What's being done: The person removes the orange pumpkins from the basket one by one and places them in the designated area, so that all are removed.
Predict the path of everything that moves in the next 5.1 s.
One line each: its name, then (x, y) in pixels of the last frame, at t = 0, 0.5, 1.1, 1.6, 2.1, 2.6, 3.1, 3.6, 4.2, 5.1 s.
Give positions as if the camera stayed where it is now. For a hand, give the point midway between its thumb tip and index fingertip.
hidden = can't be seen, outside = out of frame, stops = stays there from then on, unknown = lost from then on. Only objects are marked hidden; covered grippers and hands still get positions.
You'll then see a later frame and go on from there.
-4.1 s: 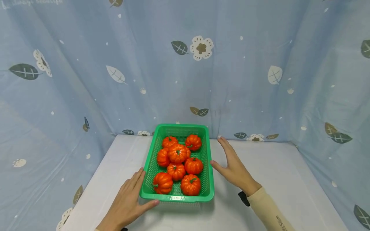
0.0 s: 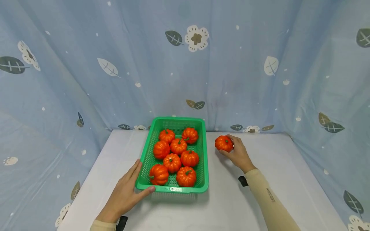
right hand: (223, 144) (221, 146) (219, 146) (220, 144) (215, 138) (198, 139) (180, 141) (167, 148) (157, 164) (155, 177)

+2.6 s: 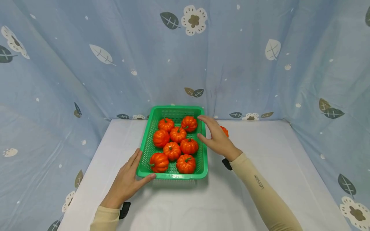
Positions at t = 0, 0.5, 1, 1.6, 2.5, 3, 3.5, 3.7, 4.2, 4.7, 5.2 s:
small orange pumpkin: (159, 162) (159, 162) (159, 162) (159, 162) (159, 163) (159, 164) (161, 156) (164, 149) (187, 139) (219, 133) (237, 135)
right hand: (197, 127) (179, 129) (166, 136) (156, 152) (155, 165) (155, 165) (156, 156) (161, 150) (185, 140) (219, 134) (238, 135)

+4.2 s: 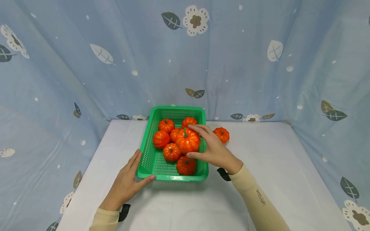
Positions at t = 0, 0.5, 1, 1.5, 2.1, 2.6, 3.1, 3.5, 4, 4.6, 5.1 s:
small orange pumpkin: (188, 141) (220, 135) (239, 136) (246, 136) (247, 136) (245, 137) (243, 139) stops
right hand: (186, 141) (220, 136) (239, 137) (248, 137) (250, 137) (247, 138) (245, 140) (245, 136) (234, 130) (204, 135) (190, 137)

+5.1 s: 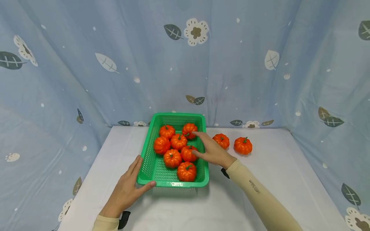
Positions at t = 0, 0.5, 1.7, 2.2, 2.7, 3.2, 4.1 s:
small orange pumpkin: (190, 153) (190, 153) (188, 152) (188, 148) (196, 144) (212, 142) (258, 141)
right hand: (191, 143) (182, 148) (182, 154) (181, 149) (189, 145) (206, 142) (255, 138)

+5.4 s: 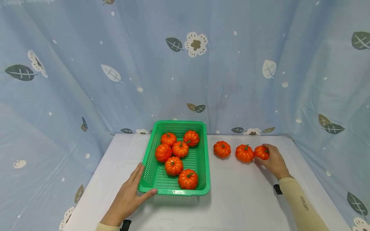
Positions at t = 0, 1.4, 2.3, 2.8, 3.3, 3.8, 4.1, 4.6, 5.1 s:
small orange pumpkin: (188, 180) (188, 180) (188, 180) (188, 180) (188, 180) (187, 180) (186, 179) (188, 167) (205, 161)
right hand: (260, 153) (261, 152) (224, 152) (196, 162) (183, 175) (183, 182) (182, 181) (185, 170) (204, 164)

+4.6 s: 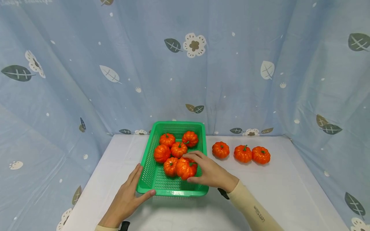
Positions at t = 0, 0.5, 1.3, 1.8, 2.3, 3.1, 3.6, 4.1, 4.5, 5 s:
small orange pumpkin: (186, 168) (204, 162) (276, 152) (287, 157) (284, 158) (281, 160) stops
right hand: (183, 171) (203, 165) (278, 152) (289, 157) (286, 158) (285, 158) (289, 151) (242, 147) (200, 157) (174, 162)

